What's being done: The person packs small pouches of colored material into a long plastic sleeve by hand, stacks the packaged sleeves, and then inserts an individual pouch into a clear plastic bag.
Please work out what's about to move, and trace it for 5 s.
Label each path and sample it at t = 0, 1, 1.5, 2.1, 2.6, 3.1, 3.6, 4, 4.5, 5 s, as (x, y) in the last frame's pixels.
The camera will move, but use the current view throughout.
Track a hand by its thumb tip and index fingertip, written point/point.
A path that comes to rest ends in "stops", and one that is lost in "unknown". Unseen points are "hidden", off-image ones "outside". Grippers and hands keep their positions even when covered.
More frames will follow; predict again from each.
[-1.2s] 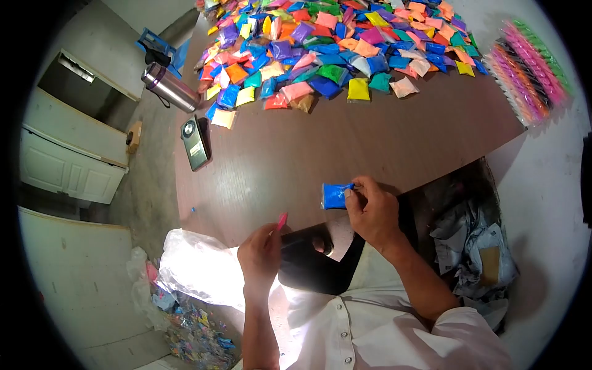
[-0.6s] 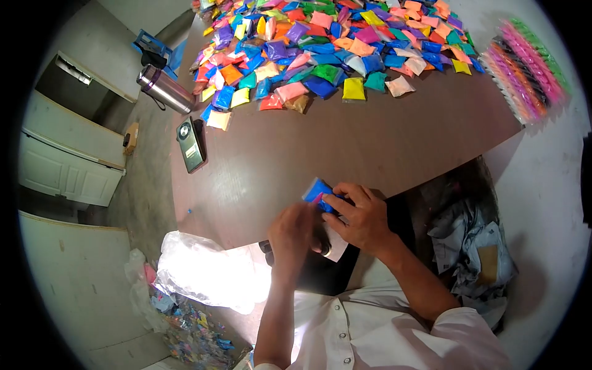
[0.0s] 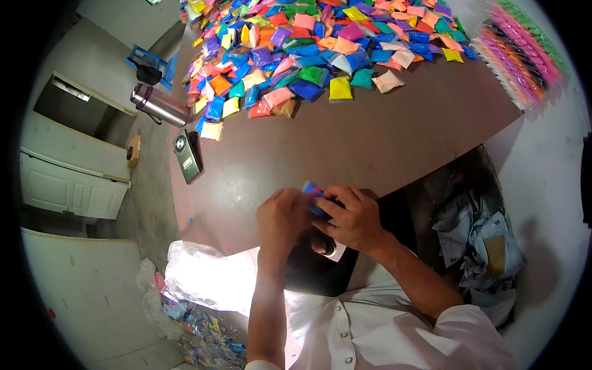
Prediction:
small pink plastic tool: (314, 194) (313, 193) (293, 196) (287, 206) (316, 190) (315, 192) (310, 193) (319, 189) (308, 190) (298, 190)
left hand: (304, 193)/(298, 196) (304, 193)/(297, 196) (289, 199)/(284, 204) (283, 212)/(280, 219) (308, 196)/(304, 199) (308, 198)/(303, 200) (302, 197)/(298, 198) (307, 192)/(304, 193) (297, 190)/(292, 191) (292, 196)/(288, 197)
right hand: (320, 221)/(319, 203) (320, 218)/(319, 203) (320, 218)/(318, 202) (321, 208)/(323, 196) (333, 192)/(331, 185) (328, 197)/(327, 187) (323, 202)/(324, 183) (323, 205)/(325, 186) stops

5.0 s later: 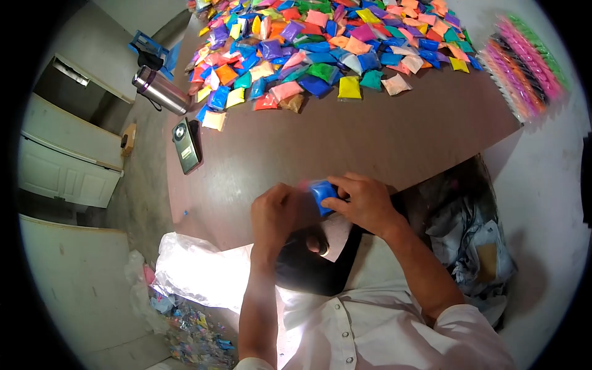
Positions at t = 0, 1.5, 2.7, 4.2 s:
blue clay pouch: (323, 196) (317, 195) (321, 202) (225, 165)
small pink plastic tool: (302, 186) (233, 183) (231, 183) (222, 180)
left hand: (296, 191)/(292, 193) (228, 189)/(228, 194) (226, 190)/(227, 194) (218, 188)/(221, 193)
right hand: (326, 204)/(330, 181) (314, 220)/(311, 183) (324, 230)/(318, 188) (236, 178)/(224, 162)

